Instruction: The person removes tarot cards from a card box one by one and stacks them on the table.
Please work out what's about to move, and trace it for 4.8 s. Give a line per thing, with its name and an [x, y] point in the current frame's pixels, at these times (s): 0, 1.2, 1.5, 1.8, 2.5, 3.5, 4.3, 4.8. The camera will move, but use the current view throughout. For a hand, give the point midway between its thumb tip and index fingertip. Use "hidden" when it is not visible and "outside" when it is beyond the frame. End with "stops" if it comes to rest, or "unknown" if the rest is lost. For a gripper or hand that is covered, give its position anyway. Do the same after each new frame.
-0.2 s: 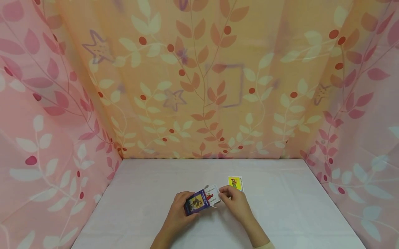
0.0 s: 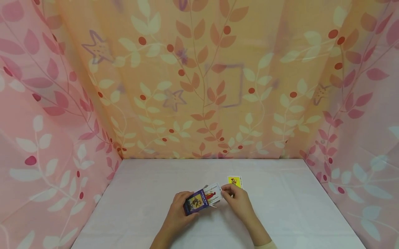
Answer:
white tarot card with red-robed figure: [212, 194] [221, 190] [226, 187] [229, 184] [232, 182] [235, 183] [235, 186] [236, 187]
right hand: [221, 193] [233, 183] [237, 179] [239, 175] [237, 171] [236, 172] [236, 176] [236, 177]

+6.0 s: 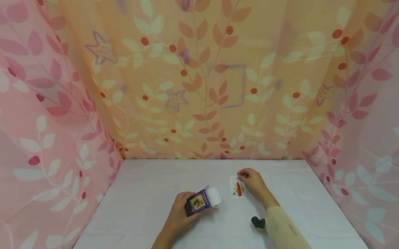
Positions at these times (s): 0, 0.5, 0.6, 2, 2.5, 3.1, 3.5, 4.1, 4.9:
right hand: [238, 177] [237, 183] [235, 184] [219, 200] [214, 203] [212, 205] [213, 205] [215, 203] [219, 199]

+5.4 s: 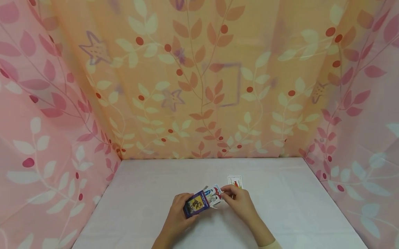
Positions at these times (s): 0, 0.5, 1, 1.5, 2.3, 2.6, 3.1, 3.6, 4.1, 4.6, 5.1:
tarot card with blue figure and red wings: [213, 195] [214, 194] [217, 193] [222, 190] [230, 187] [232, 187] [234, 183] stops
right hand: [220, 194] [224, 192] [227, 190] [232, 185] [239, 178] [238, 176] [237, 170] [237, 170] [236, 172] stops

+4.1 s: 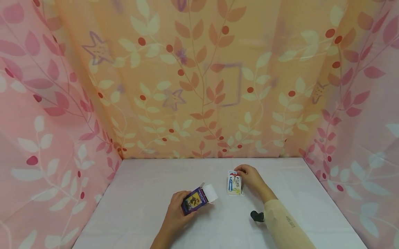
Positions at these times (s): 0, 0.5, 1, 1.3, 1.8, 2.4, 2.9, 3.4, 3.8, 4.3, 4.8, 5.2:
right hand: [236, 172] [236, 172] [236, 174] [235, 175] [235, 175] [234, 174] [233, 174] [230, 180] [228, 184] [222, 191] [215, 196] [212, 200]

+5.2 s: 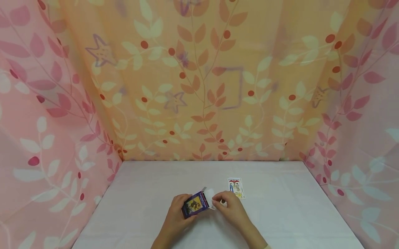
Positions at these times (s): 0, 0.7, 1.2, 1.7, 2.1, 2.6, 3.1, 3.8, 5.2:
dark tarot card with horizontal swords: hidden hidden hidden hidden [207, 201] [208, 200] [209, 198] [212, 196] [219, 190]
right hand: [212, 203] [209, 205] [208, 205] [209, 207] [210, 206] [211, 203] [215, 200] [220, 195] [230, 187]

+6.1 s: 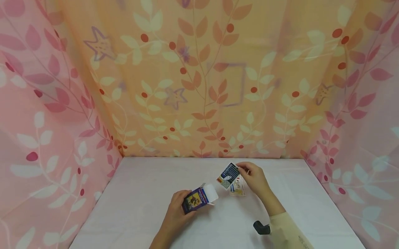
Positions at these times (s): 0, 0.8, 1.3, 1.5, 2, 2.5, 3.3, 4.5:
dark tarot card with horizontal swords: [228, 176] [232, 175] [234, 178] [234, 180] [235, 182] [235, 184] stops
right hand: [237, 168] [237, 165] [236, 168] [236, 169] [235, 171] [235, 173] [236, 175] [235, 177]

